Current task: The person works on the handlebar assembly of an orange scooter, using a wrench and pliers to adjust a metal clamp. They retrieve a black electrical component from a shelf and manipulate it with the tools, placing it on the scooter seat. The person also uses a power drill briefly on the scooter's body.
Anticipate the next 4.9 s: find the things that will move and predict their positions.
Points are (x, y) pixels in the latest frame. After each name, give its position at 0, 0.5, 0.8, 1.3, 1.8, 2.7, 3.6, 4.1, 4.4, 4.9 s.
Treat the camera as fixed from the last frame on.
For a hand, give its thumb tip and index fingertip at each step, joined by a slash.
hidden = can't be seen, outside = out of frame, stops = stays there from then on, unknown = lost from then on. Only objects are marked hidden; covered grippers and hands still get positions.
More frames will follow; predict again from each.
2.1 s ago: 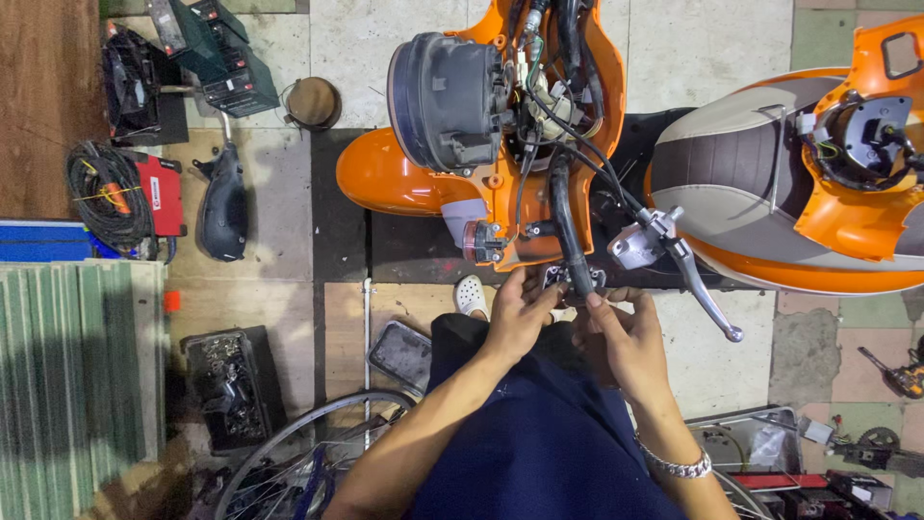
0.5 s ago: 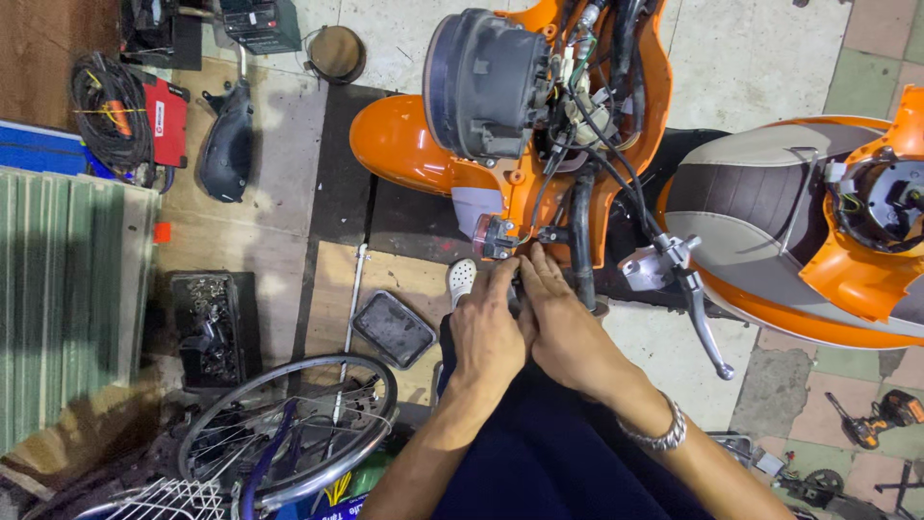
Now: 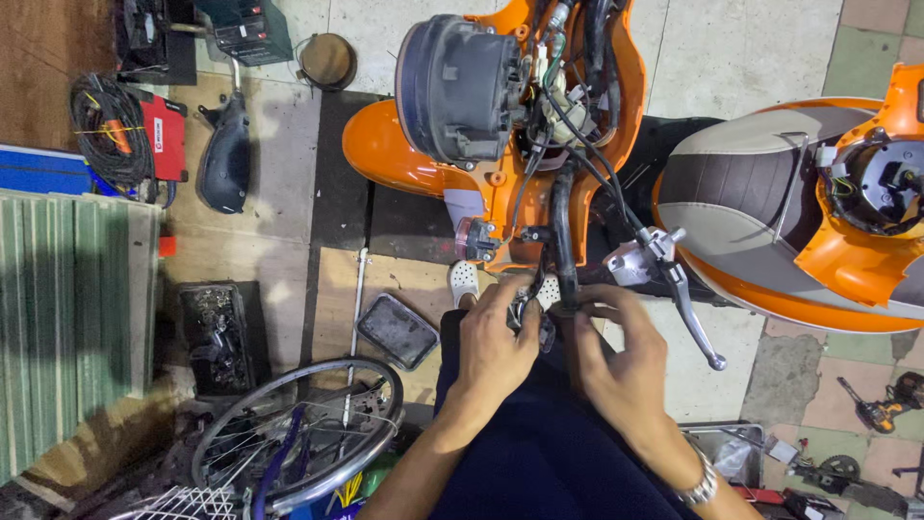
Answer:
grey switch housing with orange button and cable: (523, 306) (541, 308) (539, 306) (583, 312) (627, 319) (563, 332) (527, 294) (520, 290) (508, 278) (553, 303)
silver brake lever with clamp: (653, 260) (653, 260) (653, 260) (653, 260) (653, 260) (653, 260) (572, 303) (568, 286) (544, 272) (548, 277)
orange scooter handlebar assembly with headlight: (546, 104) (546, 104) (546, 104) (546, 127) (540, 134) (553, 120) (544, 116) (551, 112) stops
left hand: (535, 303)/(528, 275) (546, 306)/(547, 281) (548, 310)/(543, 280) (592, 286)/(586, 282) (585, 287)/(585, 284) (561, 245)/(573, 249) (572, 210)/(564, 219) (564, 202)/(575, 206) (552, 216)/(598, 208) (556, 227)/(564, 229)
right hand: (584, 318)/(587, 292) (585, 263)/(574, 252) (579, 268)/(582, 249) (591, 267)/(590, 248) (615, 291)/(598, 280) (579, 304)/(577, 291) (603, 249)/(589, 233) (629, 262)/(598, 265) (584, 281)/(575, 259) (581, 277)/(548, 282)

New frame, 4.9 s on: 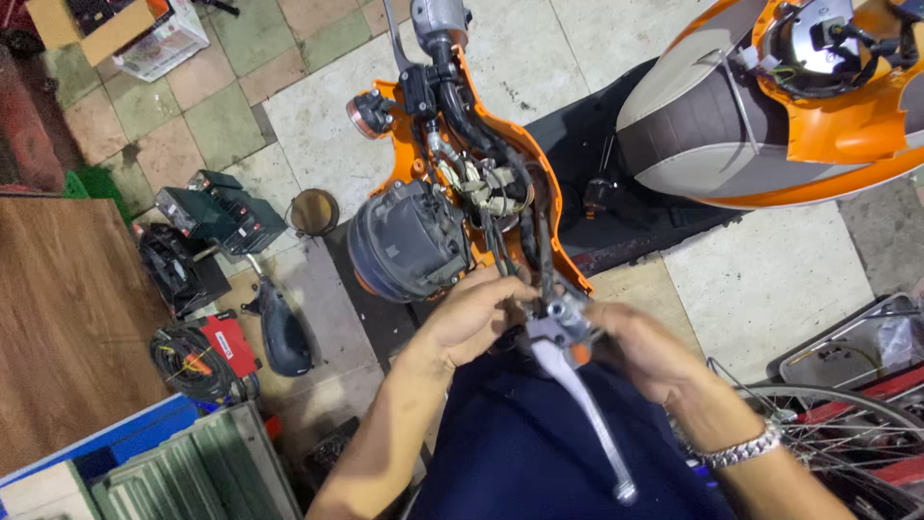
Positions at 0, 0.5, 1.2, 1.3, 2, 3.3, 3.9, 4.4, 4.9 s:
grey switch housing with orange button and cable: (573, 344) (627, 330) (609, 336) (615, 333) (615, 256) hidden (476, 303) (469, 304) (531, 256)
silver brake lever with clamp: (552, 329) (523, 352) (616, 308) stops
orange scooter handlebar assembly with headlight: (474, 198) (463, 203) (463, 203) (463, 203) (464, 206) (468, 213) (472, 219) stops
left hand: (532, 286)/(541, 281) (523, 305)/(507, 288) (516, 212)/(535, 180) (509, 216)/(524, 183) (479, 194)/(491, 176) (475, 186)/(488, 173) (470, 191)/(476, 181) (476, 188)/(493, 173) (500, 170)/(497, 173)
right hand: (581, 311)/(560, 325) (626, 289)/(613, 297) (590, 329)/(608, 342) (564, 334)/(570, 336) (596, 276)/(598, 252) (510, 212)/(516, 165) (502, 187)/(513, 205) (486, 189)/(514, 186) (478, 199)/(512, 196)

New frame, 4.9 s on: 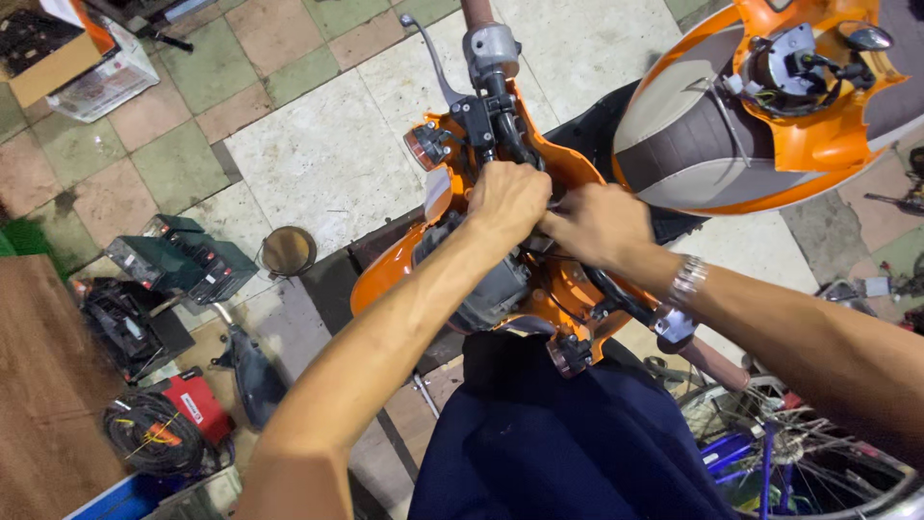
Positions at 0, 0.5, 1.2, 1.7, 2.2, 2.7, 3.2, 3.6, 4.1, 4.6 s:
grey switch housing with orange button and cable: (592, 271) (693, 189) (756, 172) (769, 139) (783, 161) (794, 153) stops
orange scooter handlebar assembly with headlight: (513, 246) (506, 231) (501, 222) stops
left hand: (537, 195)/(531, 198) (608, 188)/(607, 161) (811, 195)/(794, 138) (843, 139)/(810, 98) (830, 162)/(794, 133) outside (483, 467)/(477, 452) (277, 459)/(277, 448) (115, 262)/(121, 255) (178, 25)/(187, 24)
right hand: (537, 223)/(562, 219) (840, 87)/(802, 105) outside outside (891, 97)/(899, 81) outside/(882, 176) (518, 468)/(499, 452) (298, 430)/(290, 417) (61, 233)/(72, 224) outside

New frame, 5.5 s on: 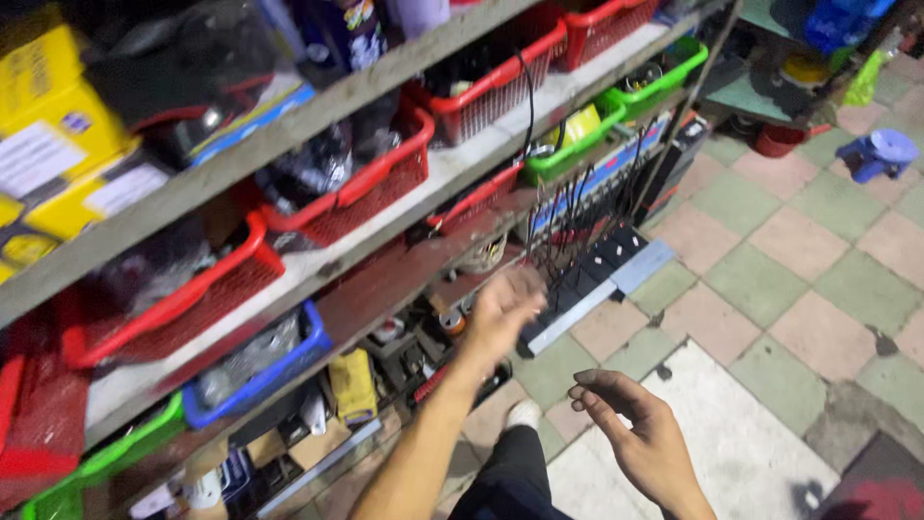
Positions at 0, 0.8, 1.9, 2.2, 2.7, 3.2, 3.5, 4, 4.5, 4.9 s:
black switch housing with red button and cable: hidden (577, 172) outside outside hidden hidden hidden hidden hidden hidden
left hand: (540, 299)/(533, 275) (540, 156)/(534, 185) outside outside outside unknown
right hand: (588, 398)/(582, 382) (653, 211)/(642, 199) outside outside outside unknown

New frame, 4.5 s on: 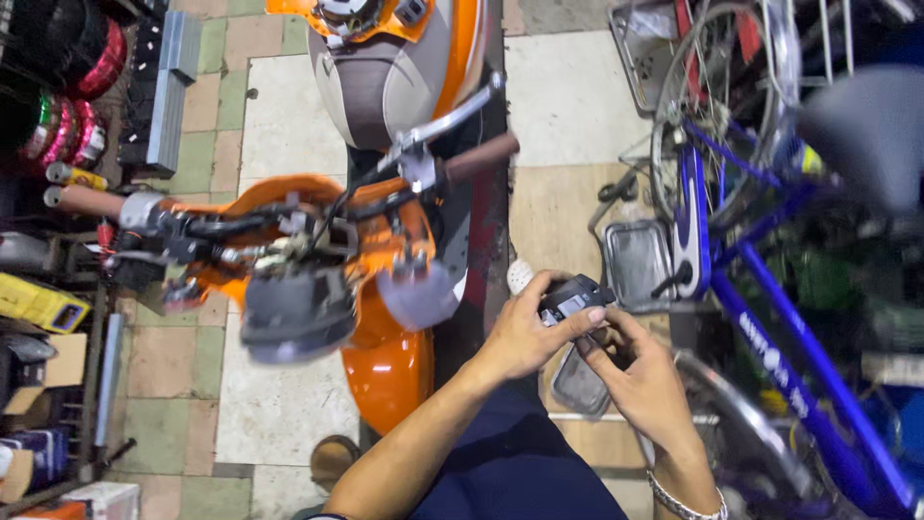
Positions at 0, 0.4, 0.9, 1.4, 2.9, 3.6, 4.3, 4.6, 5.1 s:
black switch housing with red button and cable: (573, 303) (588, 7) outside outside hidden hidden outside stops
left hand: (595, 316)/(575, 279) (619, 86)/(582, 24) outside outside (387, 169)/(369, 172) (351, 179)/(335, 177) (368, 161)/(357, 145) (367, 155)/(370, 154) (365, 155)/(368, 154)
right hand: (583, 343)/(592, 311) (625, 120)/(624, 86) outside outside (425, 130)/(417, 140) (407, 136)/(416, 141) (404, 131)/(405, 144) (408, 133)/(411, 145) (411, 137)/(414, 147)

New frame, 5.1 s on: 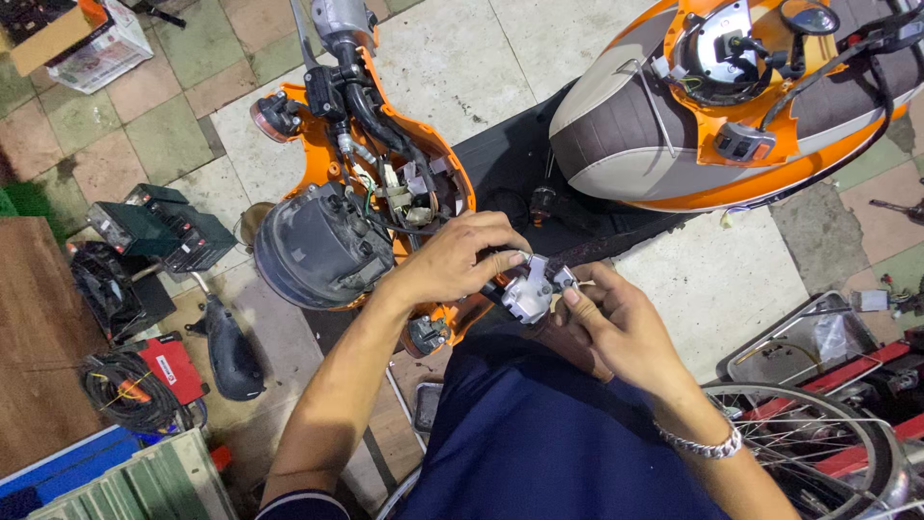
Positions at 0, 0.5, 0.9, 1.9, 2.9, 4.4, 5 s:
silver brake lever with clamp: (536, 290) (543, 299) (546, 305) (543, 307) (582, 307) (913, 367) outside
left hand: (521, 263)/(527, 255) (519, 266)/(525, 257) (523, 272)/(531, 263) (539, 290)/(540, 277) (555, 277)/(563, 262) (883, 357)/(876, 331) outside
right hand: (566, 293)/(558, 293) (573, 308)/(567, 297) (576, 318)/(584, 310) (545, 305)/(562, 304) (608, 311)/(618, 298) outside outside

